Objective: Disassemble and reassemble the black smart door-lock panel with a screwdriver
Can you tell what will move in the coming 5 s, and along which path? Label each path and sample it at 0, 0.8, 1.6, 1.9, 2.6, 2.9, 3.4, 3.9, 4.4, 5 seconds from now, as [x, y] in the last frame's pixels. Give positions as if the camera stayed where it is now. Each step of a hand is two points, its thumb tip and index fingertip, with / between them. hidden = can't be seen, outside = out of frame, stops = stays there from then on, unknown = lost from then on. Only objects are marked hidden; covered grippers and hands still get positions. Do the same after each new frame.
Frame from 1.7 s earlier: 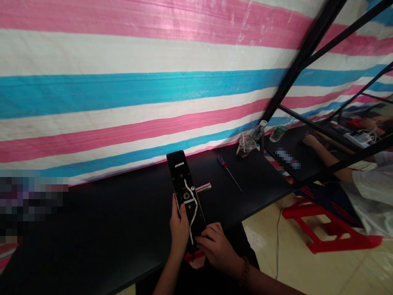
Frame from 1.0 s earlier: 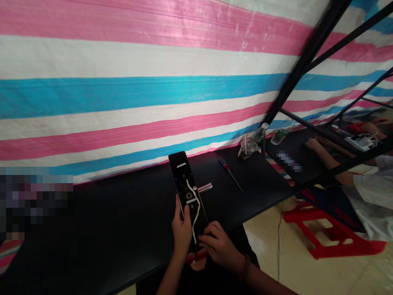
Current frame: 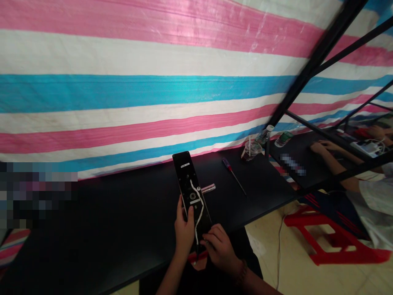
screwdriver with red and purple handle: [233, 175] [231, 173] [234, 188] [235, 197] [249, 234] [249, 220] [252, 206] [260, 218] [240, 202] [211, 144]
left hand: [190, 206]/[181, 196] [158, 201]/[156, 198] [182, 213]/[182, 211] [176, 217]/[176, 216] unknown
right hand: [204, 239]/[200, 239] [230, 177]/[231, 177] [227, 191]/[224, 191] [224, 201]/[222, 201] [227, 233]/[225, 230] [230, 218]/[229, 215] [238, 208]/[236, 206] [244, 222]/[243, 219] [234, 202]/[231, 199] [205, 141]/[200, 146]

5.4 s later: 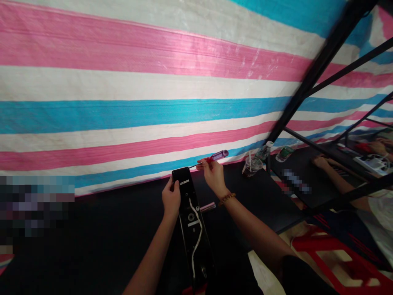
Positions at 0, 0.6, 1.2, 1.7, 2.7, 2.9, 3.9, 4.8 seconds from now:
screwdriver with red and purple handle: [209, 161] [189, 153] [189, 153] [191, 154] [244, 183] [255, 201] [231, 217] [215, 220]
left hand: [178, 181]/[174, 174] [177, 181]/[174, 174] [176, 181]/[173, 174] [176, 181]/[174, 174] [147, 214]/[151, 208] [144, 228]/[147, 221] [179, 237]/[177, 234] [181, 223]/[176, 216]
right hand: [202, 159]/[198, 163] [184, 158]/[184, 159] [183, 157]/[186, 160] [185, 158]/[190, 157] [239, 180]/[236, 181] [248, 198]/[247, 199] [223, 219]/[220, 220] [202, 220]/[199, 220]

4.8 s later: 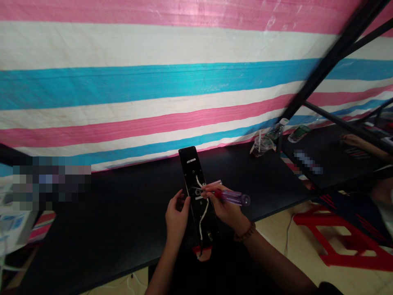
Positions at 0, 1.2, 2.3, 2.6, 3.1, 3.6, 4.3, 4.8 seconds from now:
screwdriver with red and purple handle: [220, 194] [216, 195] [224, 191] [226, 182] [223, 189] [215, 186] [202, 181] [196, 183]
left hand: [188, 196]/[183, 190] [193, 197]/[190, 191] [188, 195]/[189, 192] [190, 198]/[194, 195] [190, 199]/[193, 196] [191, 194]/[184, 184] [192, 194]/[187, 187] [192, 193]/[189, 187]
right hand: [207, 194]/[205, 194] [205, 196]/[201, 195] [212, 191]/[207, 192] [214, 186]/[207, 189] [211, 192]/[204, 193] [204, 189]/[198, 189] [193, 188]/[189, 189] [190, 188]/[186, 190]

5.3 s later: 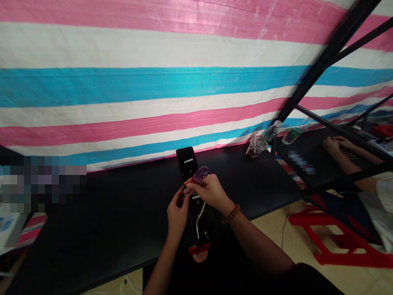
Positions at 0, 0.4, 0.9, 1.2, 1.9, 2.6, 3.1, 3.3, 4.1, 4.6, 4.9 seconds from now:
screwdriver with red and purple handle: [196, 179] [198, 177] [193, 184] [222, 168] [228, 174] [229, 180] stops
left hand: [189, 194]/[186, 188] [189, 194]/[186, 188] [189, 195]/[186, 188] [188, 195]/[185, 187] [181, 188]/[183, 185] [183, 188]/[188, 194] [183, 188]/[184, 184] [183, 188]/[181, 182] [182, 166]/[179, 161] stops
right hand: [186, 185]/[184, 186] [188, 183]/[184, 185] [185, 188]/[186, 192] [210, 172]/[208, 176] [222, 170]/[223, 172] [197, 162]/[194, 166] unknown

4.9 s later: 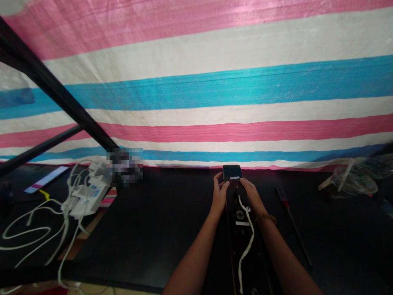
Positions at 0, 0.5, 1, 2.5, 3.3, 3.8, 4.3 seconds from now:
left hand: [229, 182]/[223, 175] [230, 183]/[224, 175] [230, 182]/[224, 175] [140, 170]/[136, 167] [228, 222]/[228, 214] [214, 215]/[213, 207] [133, 162]/[127, 158]

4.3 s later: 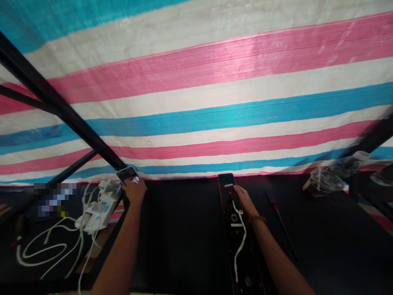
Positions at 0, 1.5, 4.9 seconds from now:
left hand: [140, 178]/[135, 174] [230, 233]/[224, 221] [231, 289]/[245, 264]

